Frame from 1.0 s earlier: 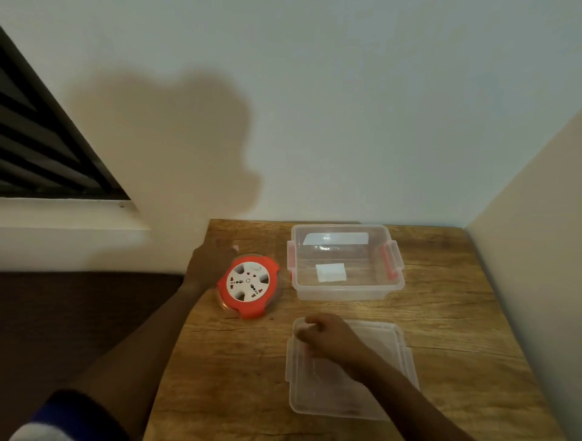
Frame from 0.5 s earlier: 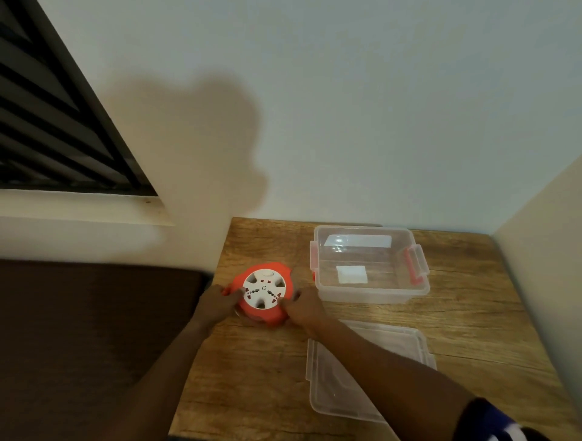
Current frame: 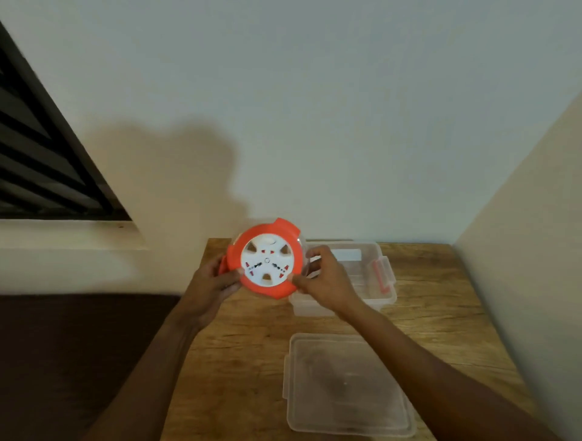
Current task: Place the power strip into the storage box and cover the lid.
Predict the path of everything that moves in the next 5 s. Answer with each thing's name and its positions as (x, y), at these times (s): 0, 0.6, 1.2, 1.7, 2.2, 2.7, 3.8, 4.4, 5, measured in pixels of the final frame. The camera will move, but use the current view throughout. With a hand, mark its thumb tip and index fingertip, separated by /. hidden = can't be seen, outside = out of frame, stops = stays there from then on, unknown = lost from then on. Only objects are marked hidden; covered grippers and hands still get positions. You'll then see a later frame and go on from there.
round red and white power strip reel: (266, 260) (345, 274) (341, 292) stops
clear plastic lid: (346, 384) (346, 384) (346, 384) (346, 384) (355, 385) (359, 254) (337, 284) stops
left hand: (242, 273)/(242, 256) (324, 272)/(318, 256) (325, 283)/(321, 270) (276, 303)/(275, 307) (285, 370)/(286, 357) (278, 237)/(291, 241) (280, 294)/(281, 284) (296, 294)/(296, 289) (303, 296)/(298, 297)
right hand: (290, 279)/(305, 258) (360, 263)/(372, 255) (357, 281)/(365, 273) (413, 345)/(415, 346) (427, 388)/(422, 389) (441, 247)/(428, 255) (386, 271)/(382, 257) (391, 281)/(379, 285) (386, 284)/(389, 278)

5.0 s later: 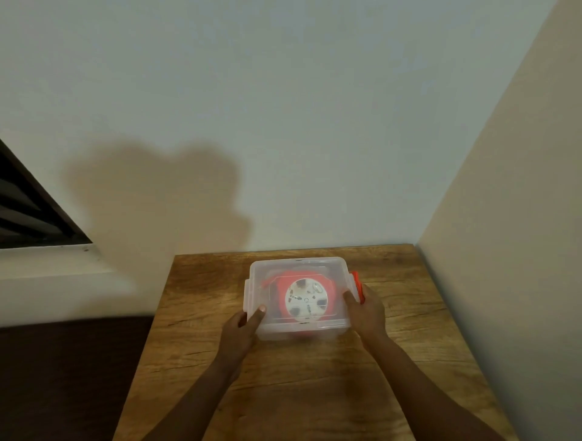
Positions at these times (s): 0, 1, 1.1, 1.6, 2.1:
round red and white power strip reel: (306, 299) (306, 299) (306, 299) (363, 259) (398, 248)
clear plastic storage box with red latches: (302, 300) (302, 300) (302, 300) (357, 264) (392, 253)
clear plastic lid: (301, 292) (300, 294) (300, 294) (358, 254) (392, 243)
left hand: (264, 308)/(261, 309) (249, 296)/(250, 294) (241, 290)/(250, 299) (302, 262)/(309, 260) (358, 249)/(360, 246)
right hand: (346, 289)/(349, 283) (348, 288)/(348, 275) (348, 288)/(349, 275) (411, 253)/(409, 239) (439, 246)/(431, 237)

